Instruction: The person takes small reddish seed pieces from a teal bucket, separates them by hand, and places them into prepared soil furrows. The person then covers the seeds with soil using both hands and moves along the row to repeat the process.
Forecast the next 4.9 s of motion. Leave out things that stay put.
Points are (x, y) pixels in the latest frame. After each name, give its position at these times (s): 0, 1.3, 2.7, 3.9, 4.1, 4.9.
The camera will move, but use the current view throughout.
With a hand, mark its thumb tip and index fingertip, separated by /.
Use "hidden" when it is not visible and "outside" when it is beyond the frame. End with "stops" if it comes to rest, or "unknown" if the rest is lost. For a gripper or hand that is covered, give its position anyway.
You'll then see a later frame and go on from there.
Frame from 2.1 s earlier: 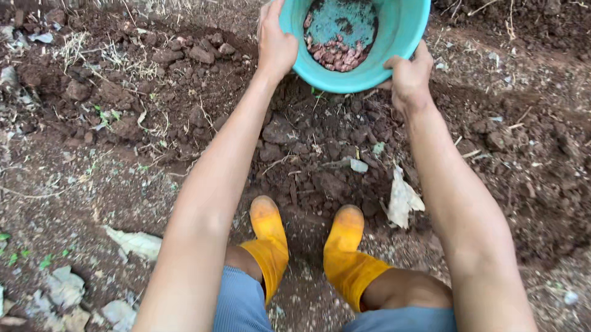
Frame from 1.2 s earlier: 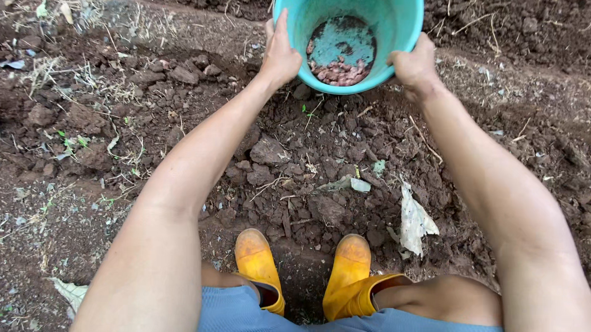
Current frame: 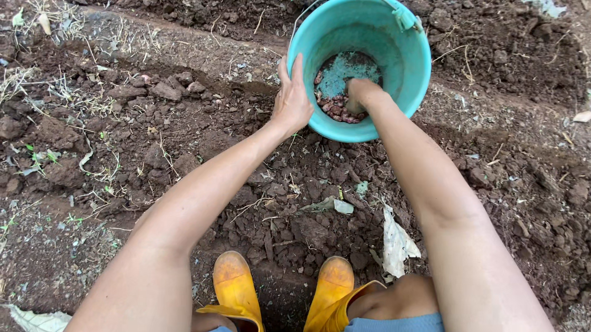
handful of reddish seed pieces: (351, 109) (347, 117) (361, 88) (346, 129) (344, 124) (340, 116)
left hand: (298, 104)/(298, 52) (308, 116)/(305, 65) (337, 71)/(331, 62) (342, 98)/(353, 94) (341, 107)/(347, 91) (345, 105)/(345, 82)
right hand: (353, 108)/(353, 98) (352, 125)/(350, 122) (348, 102)/(345, 87) (361, 137)/(346, 90) (365, 133)/(349, 72) (345, 149)/(358, 75)

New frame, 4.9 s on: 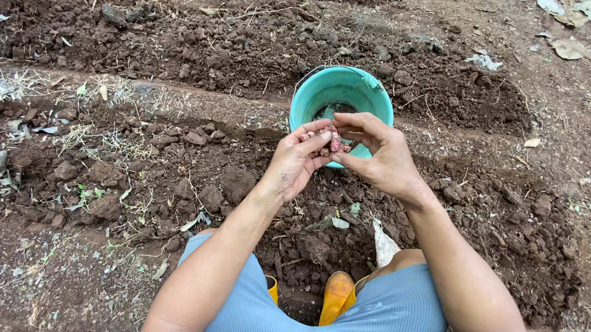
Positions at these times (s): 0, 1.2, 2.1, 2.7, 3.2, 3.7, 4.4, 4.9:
handful of reddish seed pieces: (327, 141) (319, 139) (311, 133) (311, 135) (321, 139) (336, 154) (336, 157) (341, 156)
knobbly pink seed piece: hidden (343, 133) (342, 137) (338, 134) (345, 138) (379, 186) hidden hidden
left hand: (330, 135)/(330, 122) (321, 130)/(325, 122) (321, 131)/(318, 118) (320, 130)/(321, 118) (332, 133)/(332, 126) (349, 150)/(347, 145) (342, 158)/(346, 151) (347, 154)/(352, 147)
right hand: (331, 159)/(334, 116) (342, 137)/(346, 126) (339, 142)/(344, 127) (338, 138)/(341, 129) (347, 141)/(352, 134) (385, 184)/(384, 183) (369, 165)/(370, 167) (393, 161)/(394, 155)

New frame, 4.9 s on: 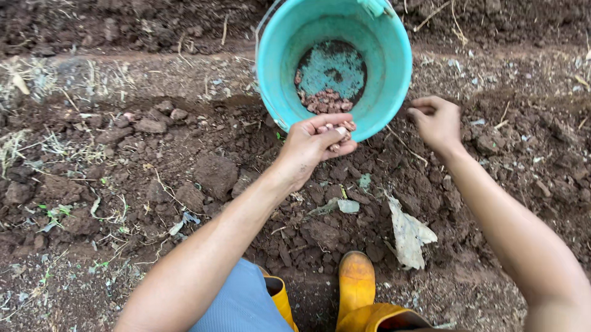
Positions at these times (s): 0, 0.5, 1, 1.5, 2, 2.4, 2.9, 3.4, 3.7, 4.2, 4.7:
handful of reddish seed pieces: (336, 132) (336, 154) (329, 164) (331, 163) (326, 165) (326, 162) (326, 162) (324, 163) (324, 162) (323, 172) (330, 165)
small reddish seed piece: hidden (357, 145) (351, 152) (356, 152) (355, 152) (356, 152) (356, 151) (356, 151) (358, 152) (386, 131) (428, 105)
left hand: (345, 130)/(351, 116) (350, 153)/(358, 134) (344, 164)/(351, 142) (348, 161)/(350, 147) (347, 163)/(349, 152) (348, 162)/(351, 147) (348, 159)/(352, 147) (349, 158)/(349, 152) (345, 155)/(348, 149) (345, 165)/(349, 152) (353, 160)/(355, 150)
right hand: (408, 112)/(408, 103) (361, 155)/(359, 141) (353, 158)/(348, 151) (362, 157)/(353, 153) (362, 161)/(357, 147) (358, 162)/(359, 143) (358, 162)/(359, 144) (362, 162)/(355, 151) (366, 154)/(353, 156) (388, 143)/(387, 131) (426, 110)/(423, 111)

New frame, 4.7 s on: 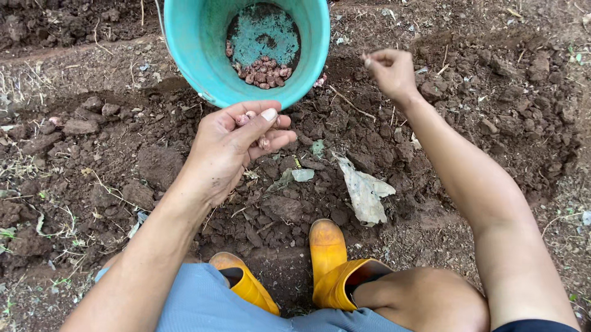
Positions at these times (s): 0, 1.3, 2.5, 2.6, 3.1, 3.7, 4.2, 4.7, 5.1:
handful of reddish seed pieces: (254, 126) (262, 106) (265, 71) (274, 68) hidden hidden hidden hidden hidden
small reddish seed piece: (365, 57) hidden hidden hidden (357, 75) stops
round reddish seed piece: hidden hidden (287, 78) (300, 79) (366, 96) (376, 109) (370, 113) (368, 113) (371, 103)
left hand: (273, 115)/(279, 107) (277, 95)/(285, 94) (261, 66)/(268, 60) (266, 60)/(272, 56) (317, 57)/(328, 45) (368, 125)/(378, 107) (367, 132)/(373, 111) (364, 130)/(374, 110) (369, 117)/(377, 97)
right hand: (364, 63)/(362, 64) (329, 59)/(328, 55) (288, 88)/(291, 70) (298, 87)/(302, 68) (367, 110)/(375, 83) (375, 124)/(389, 93) (363, 125)/(370, 102) (363, 126)/(373, 97) (367, 121)/(366, 99)

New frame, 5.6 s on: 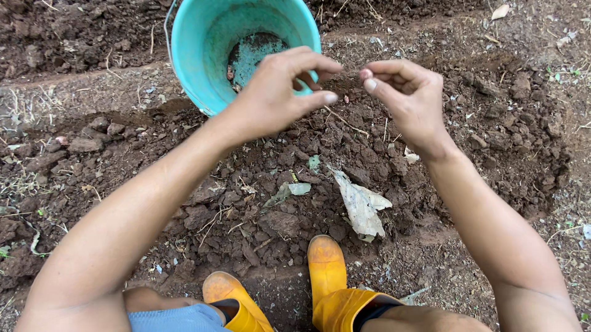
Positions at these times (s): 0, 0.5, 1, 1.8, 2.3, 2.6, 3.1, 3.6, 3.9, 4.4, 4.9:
round reddish seed piece: (366, 75) (382, 88) (379, 94) hidden hidden hidden hidden hidden hidden hidden hidden
large pale pink seed piece: hidden hidden hidden (286, 81) (317, 131) (313, 132) (312, 132) (309, 129) (311, 128) (321, 128) (329, 117)
left hand: (334, 99)/(341, 73) (248, 87)/(254, 79) (264, 104)/(264, 98) (288, 82)/(283, 80) (296, 141)/(294, 129) (295, 133)/(305, 124) (296, 132)/(307, 114) (296, 148)/(312, 113) (297, 146)/(314, 111) (303, 133)/(316, 129) (321, 128)/(332, 99)
right hand: (365, 84)/(366, 72) (379, 86)/(383, 85) (376, 95)/(381, 89) (361, 76)/(359, 67) (328, 140)/(330, 117) (333, 140)/(337, 114) (331, 136)/(333, 116) (329, 135)/(334, 115) (330, 134)/(336, 115) (339, 124)/(337, 114) (343, 127)/(348, 104)

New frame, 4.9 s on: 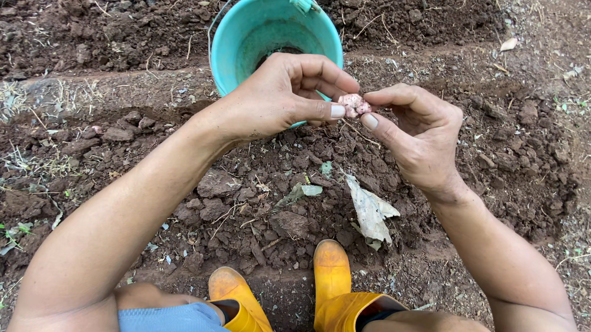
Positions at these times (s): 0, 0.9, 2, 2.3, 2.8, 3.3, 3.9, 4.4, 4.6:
large pale pink seed piece: (354, 105) (425, 89) (420, 100) stops
brown soil clod: hidden hidden (348, 138) (348, 138) (345, 146) (348, 109) (335, 114) stops
dark brown soil clod: hidden hidden hidden hidden hidden hidden (328, 154) (330, 159) (340, 149)
left hand: (346, 114)/(357, 92) (283, 106)/(277, 103) (303, 105)/(278, 88) (300, 108)/(282, 81) (294, 118)/(287, 82) (319, 165)/(317, 143) (320, 171)/(320, 151) (318, 173)/(324, 157) (329, 161)/(335, 148)
right hand: (364, 117)/(370, 97) (429, 87)/(429, 86) (387, 98)/(384, 92) (341, 148)/(333, 130) (349, 159)/(339, 139) (339, 121)/(346, 107) (336, 166)/(324, 147) (334, 170)/(329, 155) (341, 157)/(336, 146)

